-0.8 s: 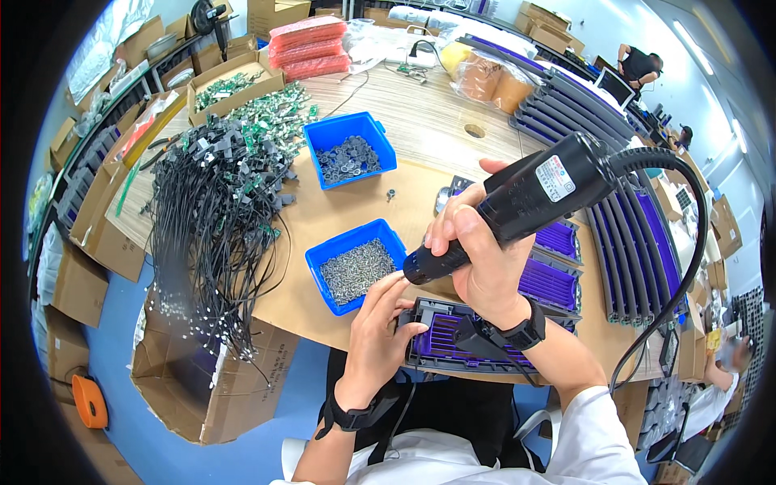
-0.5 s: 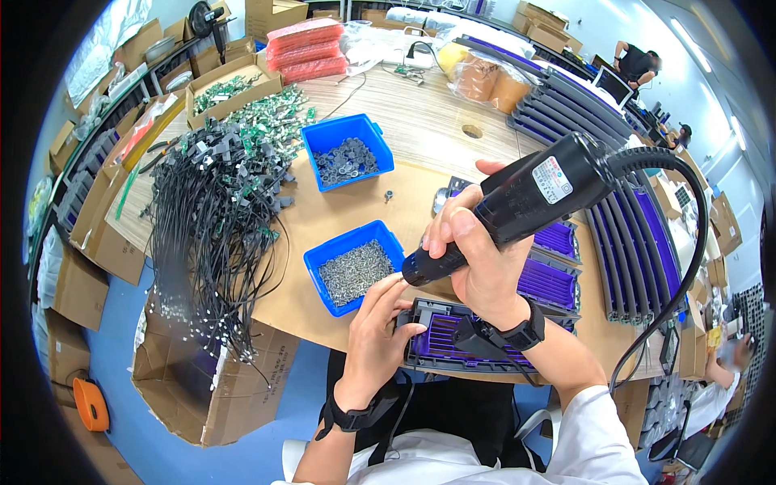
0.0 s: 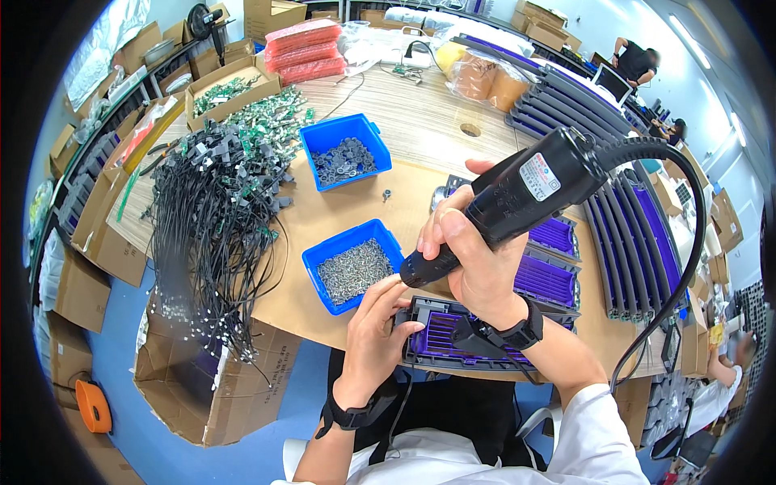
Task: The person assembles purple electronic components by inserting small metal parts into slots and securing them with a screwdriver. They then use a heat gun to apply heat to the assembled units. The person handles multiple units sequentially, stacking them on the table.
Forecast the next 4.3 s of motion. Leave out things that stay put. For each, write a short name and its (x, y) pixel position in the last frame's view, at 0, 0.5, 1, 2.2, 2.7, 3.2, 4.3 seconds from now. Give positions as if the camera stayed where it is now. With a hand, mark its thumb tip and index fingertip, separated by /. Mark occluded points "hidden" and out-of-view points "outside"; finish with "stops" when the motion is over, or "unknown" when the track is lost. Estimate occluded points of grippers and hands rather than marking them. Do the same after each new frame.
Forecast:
black electric screwdriver: (514, 201) (516, 203) (518, 204) (552, 245) (534, 248) (522, 248) (473, 197)
left hand: (420, 326)/(409, 281) (419, 326)/(410, 284) (418, 327)/(412, 289) (422, 326)/(417, 300) stops
right hand: (438, 211)/(464, 156) (443, 213)/(467, 158) (444, 215)/(469, 160) (459, 284)/(482, 211) (450, 285)/(477, 217) (444, 300)/(463, 242) (404, 219)/(422, 169)

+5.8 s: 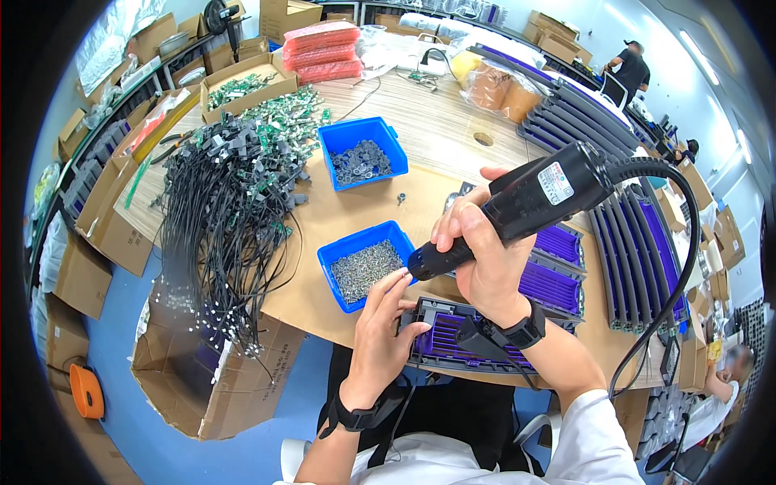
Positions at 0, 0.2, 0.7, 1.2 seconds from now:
black electric screwdriver: (524, 206) (522, 209) (549, 219) (511, 229)
left hand: (424, 327)/(411, 277) (424, 327)/(412, 277) (425, 327)/(420, 295) (427, 326)/(422, 298)
right hand: (460, 205)/(480, 162) (457, 210)/(477, 165) (477, 228)/(495, 174) (430, 262)/(452, 202)

